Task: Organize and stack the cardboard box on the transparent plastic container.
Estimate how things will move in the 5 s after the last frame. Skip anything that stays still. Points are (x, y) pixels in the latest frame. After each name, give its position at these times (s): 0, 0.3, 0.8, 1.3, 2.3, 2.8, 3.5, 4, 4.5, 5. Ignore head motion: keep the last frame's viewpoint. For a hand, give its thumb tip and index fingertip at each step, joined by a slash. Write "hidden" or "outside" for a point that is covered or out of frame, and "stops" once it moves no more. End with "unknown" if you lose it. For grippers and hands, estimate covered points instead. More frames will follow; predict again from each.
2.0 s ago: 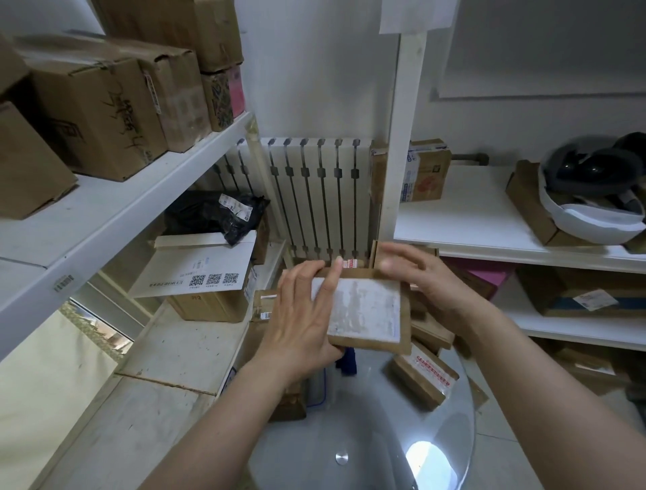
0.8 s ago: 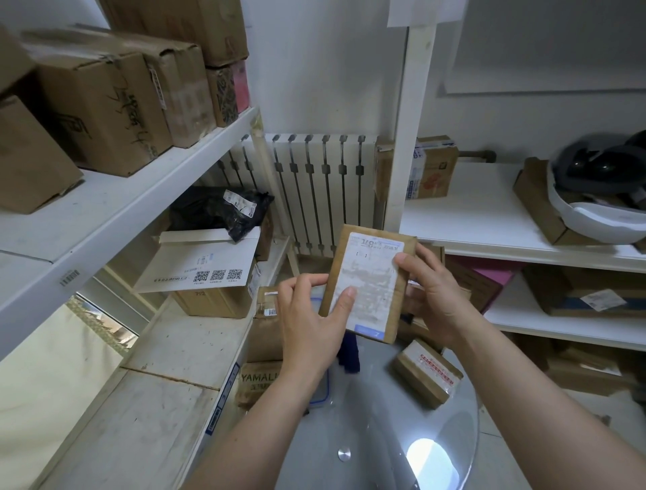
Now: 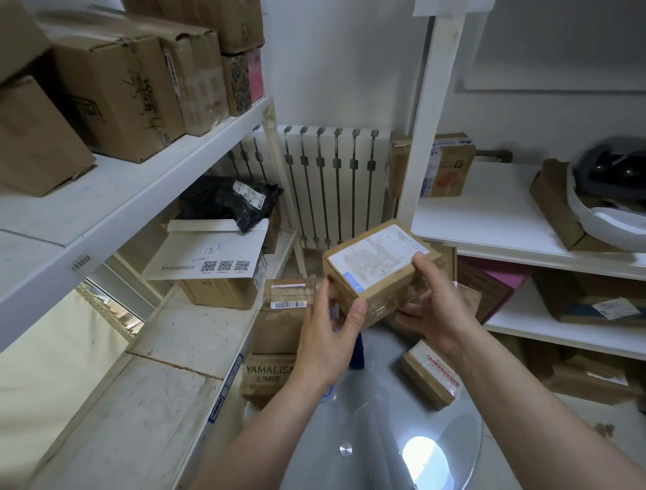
cardboard box with faded white and blue label: (382, 271) (353, 274) (309, 272) (288, 269) (288, 285) stops
small cardboard box with barcode label and white tape: (432, 375) (432, 375) (432, 375) (432, 375) (432, 375) (432, 375) (432, 375) (435, 371) (427, 370) (398, 362)
left hand: (366, 299)/(336, 270) (329, 287)/(314, 271) (264, 284)/(274, 287) (250, 277)/(254, 274) (259, 287)/(250, 273) (332, 278)/(325, 254) (420, 338)/(415, 325) (421, 348)/(417, 338) (412, 362)/(405, 349) (378, 350)/(366, 335)
right hand: (411, 255)/(405, 260) (381, 267)/(379, 277) (341, 275)/(339, 273) (306, 279)/(303, 271) (310, 299)/(309, 285) (370, 291)/(363, 273) (475, 342)/(470, 335) (451, 366)/(464, 360) (431, 386)/(454, 359) (407, 369)/(426, 347)

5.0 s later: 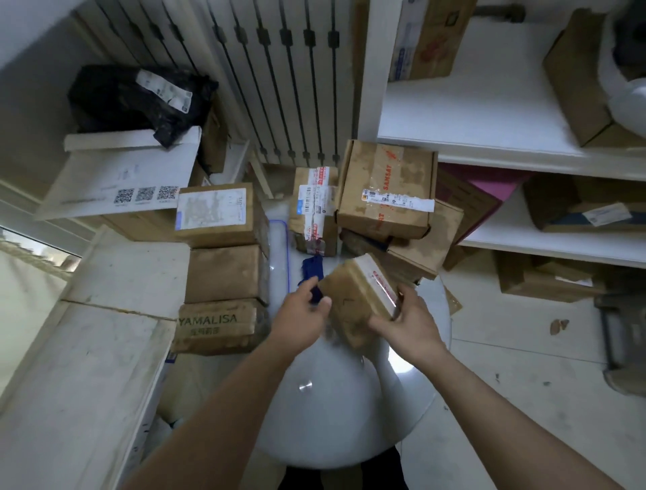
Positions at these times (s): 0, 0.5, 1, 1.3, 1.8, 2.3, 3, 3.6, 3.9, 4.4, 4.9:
small cardboard box with barcode label and white tape: (358, 299) (303, 251) (261, 238) (259, 241) (272, 264) (260, 249) (272, 267) (248, 279) (248, 284) (250, 275) (260, 289)
left hand: (329, 295)/(317, 275) (228, 236)/(244, 232) (167, 219)/(196, 227) (160, 218)/(204, 213) (271, 319)/(221, 240) (260, 336)/(244, 285) (193, 300)/(171, 241) (194, 300)/(187, 274) (195, 306)/(182, 281) (189, 294)/(204, 292) (179, 307)/(212, 293)
right hand: (364, 317)/(391, 284) (337, 237)/(312, 265) (296, 215)/(274, 248) (285, 241)/(276, 235) (298, 248)/(286, 260) (281, 259)/(287, 261) (310, 270)/(300, 260) (272, 271)/(285, 253) (274, 276)/(283, 252) (284, 260)/(282, 234) (310, 290)/(292, 262)

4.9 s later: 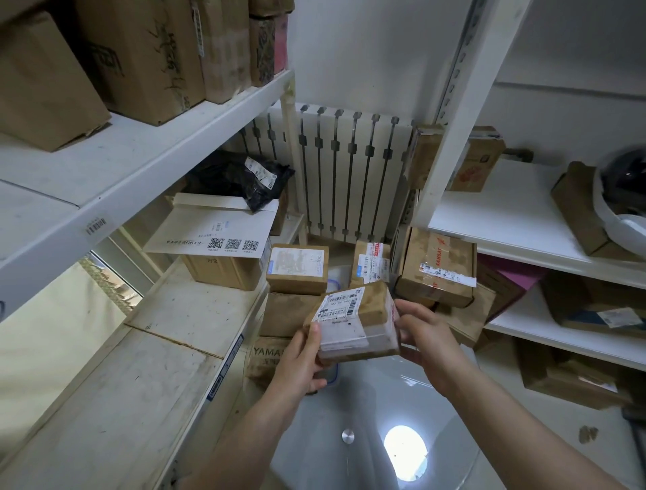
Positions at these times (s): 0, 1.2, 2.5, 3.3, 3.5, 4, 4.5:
small cardboard box with barcode label and white tape: (353, 322) (335, 311) (303, 274) (295, 238) (295, 247) stops
left hand: (316, 320)/(324, 318) (299, 308)/(311, 315) (272, 292)/(271, 267) (267, 234)/(271, 226) (267, 247)/(273, 238) (268, 253)/(274, 241) (271, 247)/(253, 228)
right hand: (399, 325)/(385, 304) (380, 309)/(372, 312) (336, 280)/(330, 271) (319, 253)/(320, 236) (320, 263)/(318, 244) (319, 277)/(318, 250) (319, 270)/(328, 244)

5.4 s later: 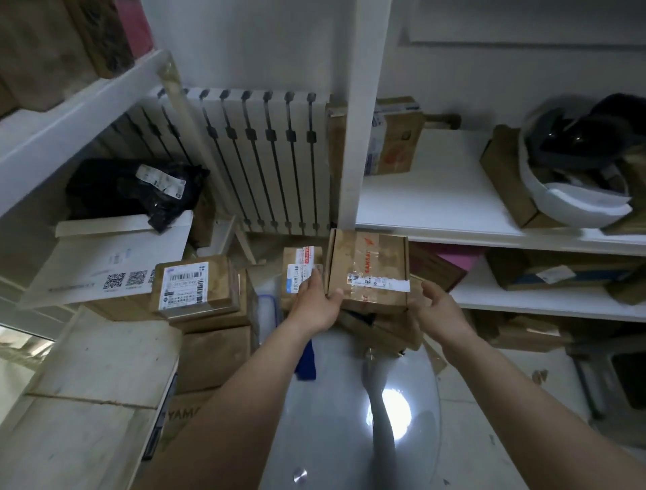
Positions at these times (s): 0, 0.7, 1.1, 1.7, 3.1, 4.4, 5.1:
flat square cardboard box with red-lettered tape: (368, 270) (370, 269) (334, 320) (264, 400) (268, 415) (312, 388) (294, 375)
left hand: (341, 287)/(315, 266) (329, 272)/(326, 264) (259, 280)/(283, 289) (195, 338)/(218, 344) (218, 446)/(210, 392) (244, 390)/(243, 357) (255, 430)/(234, 390)
right hand: (405, 293)/(413, 279) (404, 303)/(405, 295) (400, 283)/(388, 293) (302, 348)/(295, 369) (343, 344)/(327, 353) (361, 343)/(348, 331) (325, 378)/(332, 300)

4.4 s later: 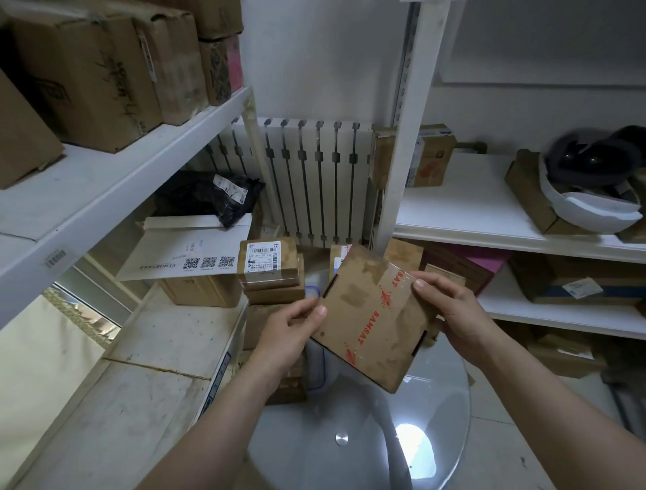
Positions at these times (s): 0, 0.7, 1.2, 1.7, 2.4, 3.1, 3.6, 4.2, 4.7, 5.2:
flat square cardboard box with red-lettered tape: (373, 316) (360, 306) (351, 310) (357, 306) (341, 298) (350, 302) (352, 291) (351, 284) (343, 304) (312, 344)
left hand: (327, 309)/(321, 294) (325, 352)/(312, 319) (339, 352)/(290, 296) (350, 328)/(344, 283) (319, 330)/(298, 289) (352, 322)/(337, 277) (330, 319)/(317, 278) (315, 326)/(300, 296) (309, 332)/(310, 321) (278, 364)/(280, 367)
right hand: (413, 282)/(401, 276) (388, 300)/(392, 249) (378, 324)/(373, 275) (363, 322)/(362, 252) (374, 313)/(374, 270) (355, 315)/(345, 265) (375, 305)/(392, 231) (384, 299)/(406, 231) (382, 290)/(389, 254) (345, 325)/(355, 311)

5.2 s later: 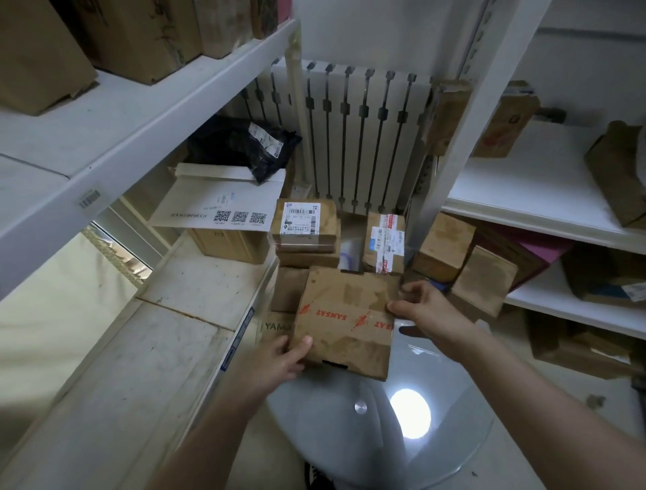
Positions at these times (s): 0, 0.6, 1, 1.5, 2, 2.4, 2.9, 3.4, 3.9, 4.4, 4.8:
flat square cardboard box with red-lettered tape: (346, 320) (295, 305) (299, 301) stops
small flat plain cardboard box: (483, 281) (483, 281) (483, 281) (483, 281) (483, 281) (483, 281) (483, 281) (481, 280) (485, 280) (493, 253) (458, 224)
left hand: (312, 337)/(310, 338) (266, 316)/(262, 318) (271, 315)/(269, 316) (270, 314)/(267, 312) (272, 307)/(253, 302) (294, 284)/(279, 283) (440, 294)/(432, 284) (478, 293)/(456, 274) (472, 293)/(463, 279) (479, 263)/(463, 248) (450, 251)/(444, 214)
right hand: (385, 304)/(396, 291) (324, 306)/(329, 288) (327, 303)/(331, 287) (325, 302)/(331, 288) (328, 301)/(335, 286) (359, 290)/(362, 276) (482, 294)/(476, 296) (500, 297)/(504, 295) (505, 307)/(509, 293) (514, 293)/(518, 274) (492, 215)/(498, 208)

